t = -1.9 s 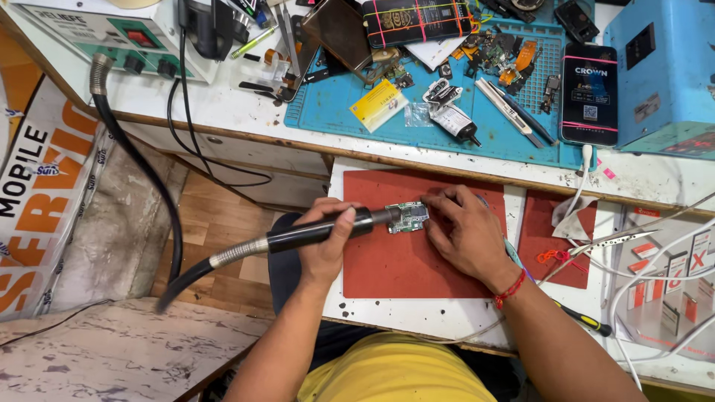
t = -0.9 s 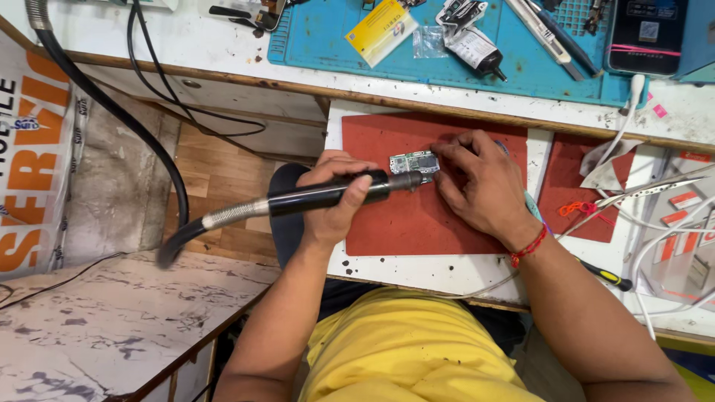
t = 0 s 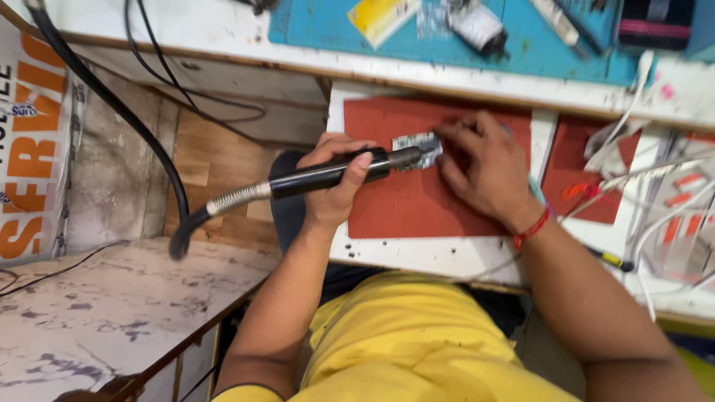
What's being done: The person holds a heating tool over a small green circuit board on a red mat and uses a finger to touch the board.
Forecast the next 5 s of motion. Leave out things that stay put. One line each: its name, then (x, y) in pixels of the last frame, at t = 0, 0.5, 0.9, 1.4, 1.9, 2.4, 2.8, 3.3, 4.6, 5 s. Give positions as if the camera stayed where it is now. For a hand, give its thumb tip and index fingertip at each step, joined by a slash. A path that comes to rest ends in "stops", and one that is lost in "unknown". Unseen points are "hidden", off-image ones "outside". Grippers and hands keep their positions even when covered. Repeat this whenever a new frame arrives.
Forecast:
black hot air gun with hose: (322, 176) (322, 176) (317, 172) (320, 175) (322, 178) (322, 190) (319, 172) (319, 175) (305, 180) (312, 183)
left hand: (364, 162)/(361, 154) (364, 155)/(364, 148) (369, 155)/(364, 148) (367, 157)/(366, 147) (363, 157)/(361, 149) (363, 173)/(361, 167) (365, 151)/(362, 146) (365, 157)/(364, 150) (348, 156)/(347, 151) (364, 167)/(361, 155)

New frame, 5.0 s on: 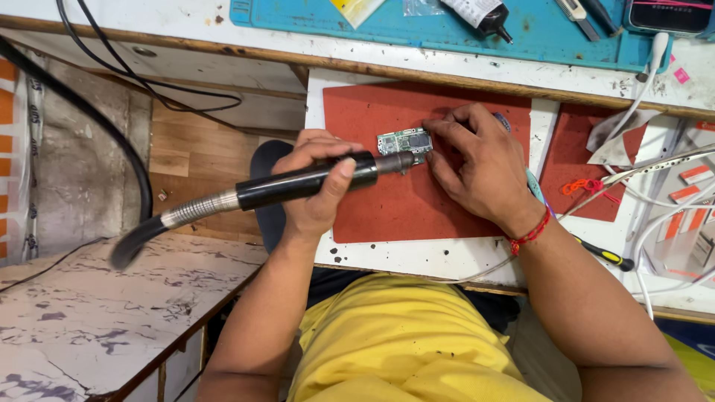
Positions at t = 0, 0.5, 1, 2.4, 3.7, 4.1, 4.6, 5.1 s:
black hot air gun with hose: (297, 184) (293, 178) (290, 171) (297, 171) (301, 176) (305, 177) (294, 169) (298, 171)
left hand: (352, 166)/(349, 152) (348, 155)/(345, 145) (336, 145)/(336, 136) (343, 148)/(342, 141) (351, 152)/(348, 143) (360, 155)/(354, 142) (341, 143)/(340, 135) (348, 150)/(345, 140)

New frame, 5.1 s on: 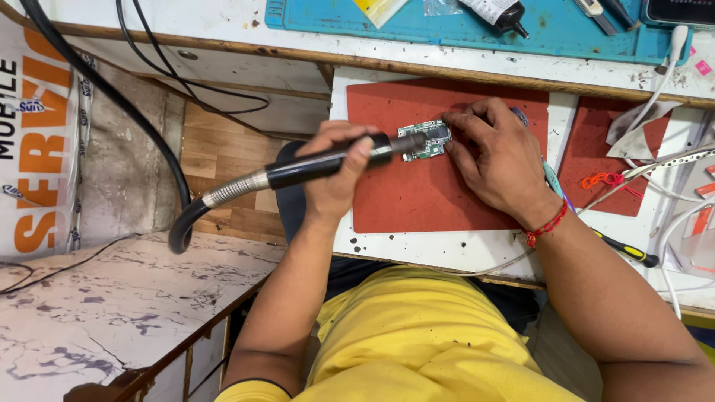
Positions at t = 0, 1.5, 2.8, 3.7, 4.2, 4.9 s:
left hand: (367, 146)/(365, 138) (365, 146)/(364, 136) (375, 145)/(371, 135) (377, 149)/(373, 139) (354, 136)/(357, 129) (358, 138)/(360, 127)
right hand: (450, 146)/(448, 118) (449, 145)/(447, 116) (450, 144)/(447, 115) (450, 148)/(442, 119) (466, 126)/(471, 119) (451, 146)/(453, 106)

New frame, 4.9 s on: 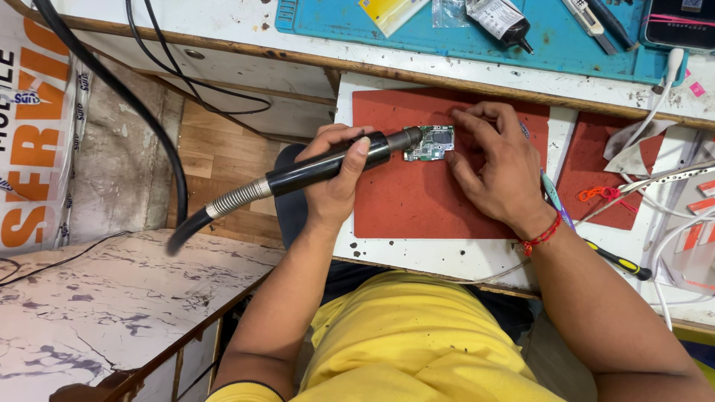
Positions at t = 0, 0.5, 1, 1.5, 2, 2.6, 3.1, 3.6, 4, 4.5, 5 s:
left hand: (363, 145)/(364, 135) (370, 148)/(368, 139) (367, 144)/(365, 137) (374, 150)/(372, 139) (375, 156)/(373, 145) (366, 147)/(365, 140) (382, 156)/(378, 149) (378, 149)/(373, 140) (380, 154)/(379, 144) (376, 151)/(375, 145) (360, 142)/(362, 136)

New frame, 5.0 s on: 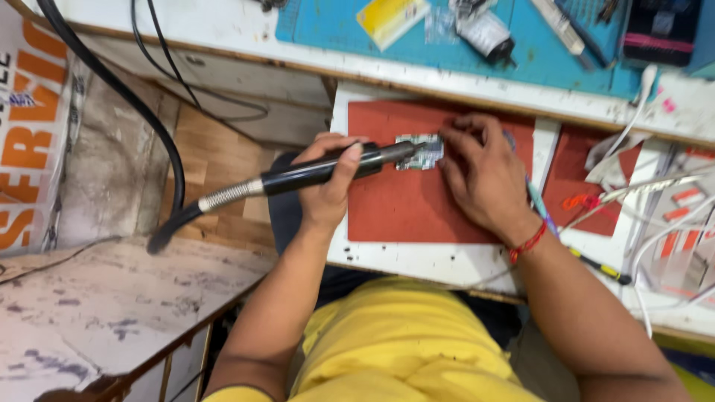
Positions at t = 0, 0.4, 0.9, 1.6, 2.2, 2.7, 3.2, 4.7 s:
black hot air gun with hose: (314, 173) (328, 178) (332, 181) (317, 172) (329, 182) (334, 186) (321, 186) (330, 179)
left hand: (356, 151)/(357, 145) (379, 160)/(375, 151) (375, 156)/(373, 149) (362, 145)/(360, 139) (366, 158)/(368, 153) (374, 162)/(374, 157) (360, 158)/(361, 153) (372, 159)/(374, 156)

